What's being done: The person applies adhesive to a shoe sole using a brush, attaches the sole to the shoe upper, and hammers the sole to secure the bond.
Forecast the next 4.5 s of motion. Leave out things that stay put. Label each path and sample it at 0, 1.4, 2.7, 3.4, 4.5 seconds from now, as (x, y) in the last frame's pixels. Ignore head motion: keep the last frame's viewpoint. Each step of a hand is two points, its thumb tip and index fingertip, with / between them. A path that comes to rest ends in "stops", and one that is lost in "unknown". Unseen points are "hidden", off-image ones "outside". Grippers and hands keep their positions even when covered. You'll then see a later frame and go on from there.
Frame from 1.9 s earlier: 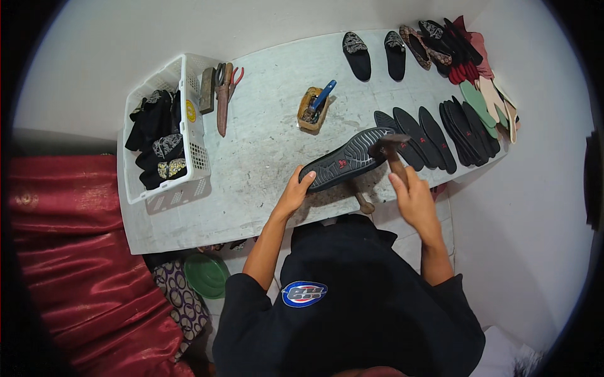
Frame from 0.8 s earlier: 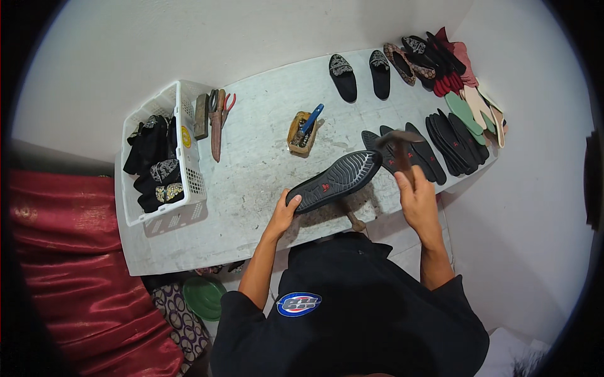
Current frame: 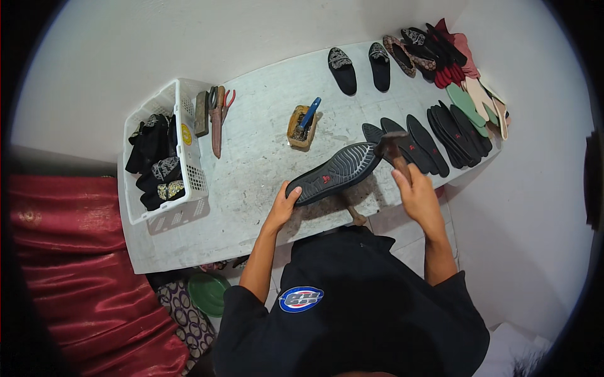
black loafer with gold patterned toe: (333, 173) (333, 172) (349, 167) stops
hammer with wooden handle: (397, 157) (385, 164) (380, 189) (411, 171) (395, 174)
left hand: (298, 187)/(299, 190) (300, 182)/(299, 185) (313, 173)/(309, 173) (312, 175)/(307, 176) (357, 162)/(348, 153)
right hand: (393, 174)/(401, 178) (382, 183)/(391, 185) (379, 201)/(386, 199) (405, 188)/(407, 195) (391, 189)/(397, 194)

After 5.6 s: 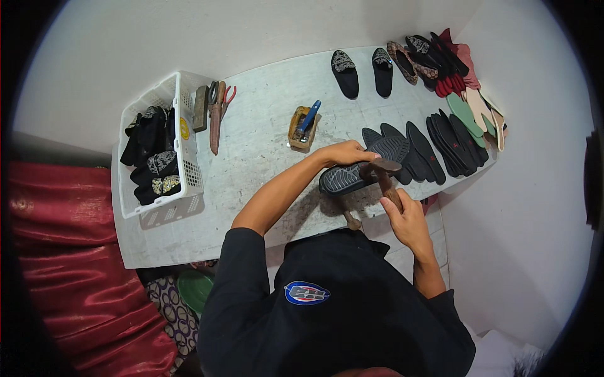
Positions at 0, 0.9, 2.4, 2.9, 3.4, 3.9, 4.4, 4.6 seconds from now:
hammer with wooden handle: (387, 185) (361, 195) (399, 194) (440, 156) (405, 149) (361, 173) (370, 185) (370, 185)
left hand: (378, 160)/(360, 168) (378, 160)/(370, 165) (374, 157)/(364, 165) (360, 190)/(356, 148) (358, 191)/(356, 148) (341, 200)/(333, 162) (334, 185)/(328, 178) (336, 185)/(330, 180)
right hand: (383, 202)/(391, 206) (362, 209)/(373, 211) (389, 207)/(392, 207) (426, 166)/(424, 170) (399, 160)/(403, 148) (360, 179)/(361, 162) (405, 146)/(397, 149) (409, 126)/(399, 123)

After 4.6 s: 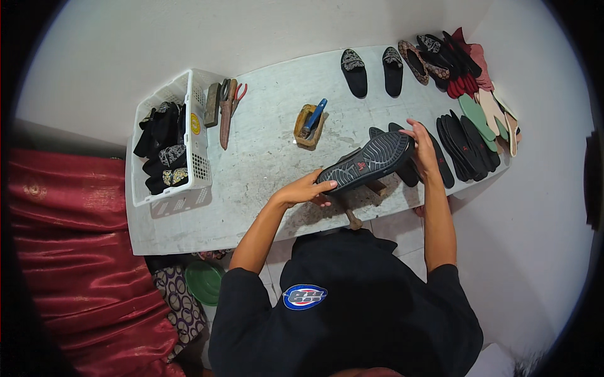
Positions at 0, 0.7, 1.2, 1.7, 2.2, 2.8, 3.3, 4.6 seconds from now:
black loafer with gold patterned toe: (366, 162) (366, 166) (365, 166) (384, 160) (407, 138) (319, 125) (285, 148) (217, 138)
left hand: (337, 183)/(334, 178) (338, 181)/(326, 171) (338, 179)/(326, 174) (375, 157)/(349, 148) (383, 145)/(364, 126) (277, 161)/(265, 130) (247, 178)/(235, 159) (190, 170)/(205, 169)
right hand: (415, 127)/(406, 124) (399, 140)/(397, 137) (400, 143)/(396, 147) (406, 152)/(397, 154) (451, 135)/(443, 125) (381, 118)/(378, 97) (353, 126)/(346, 116) (236, 95)/(244, 83)

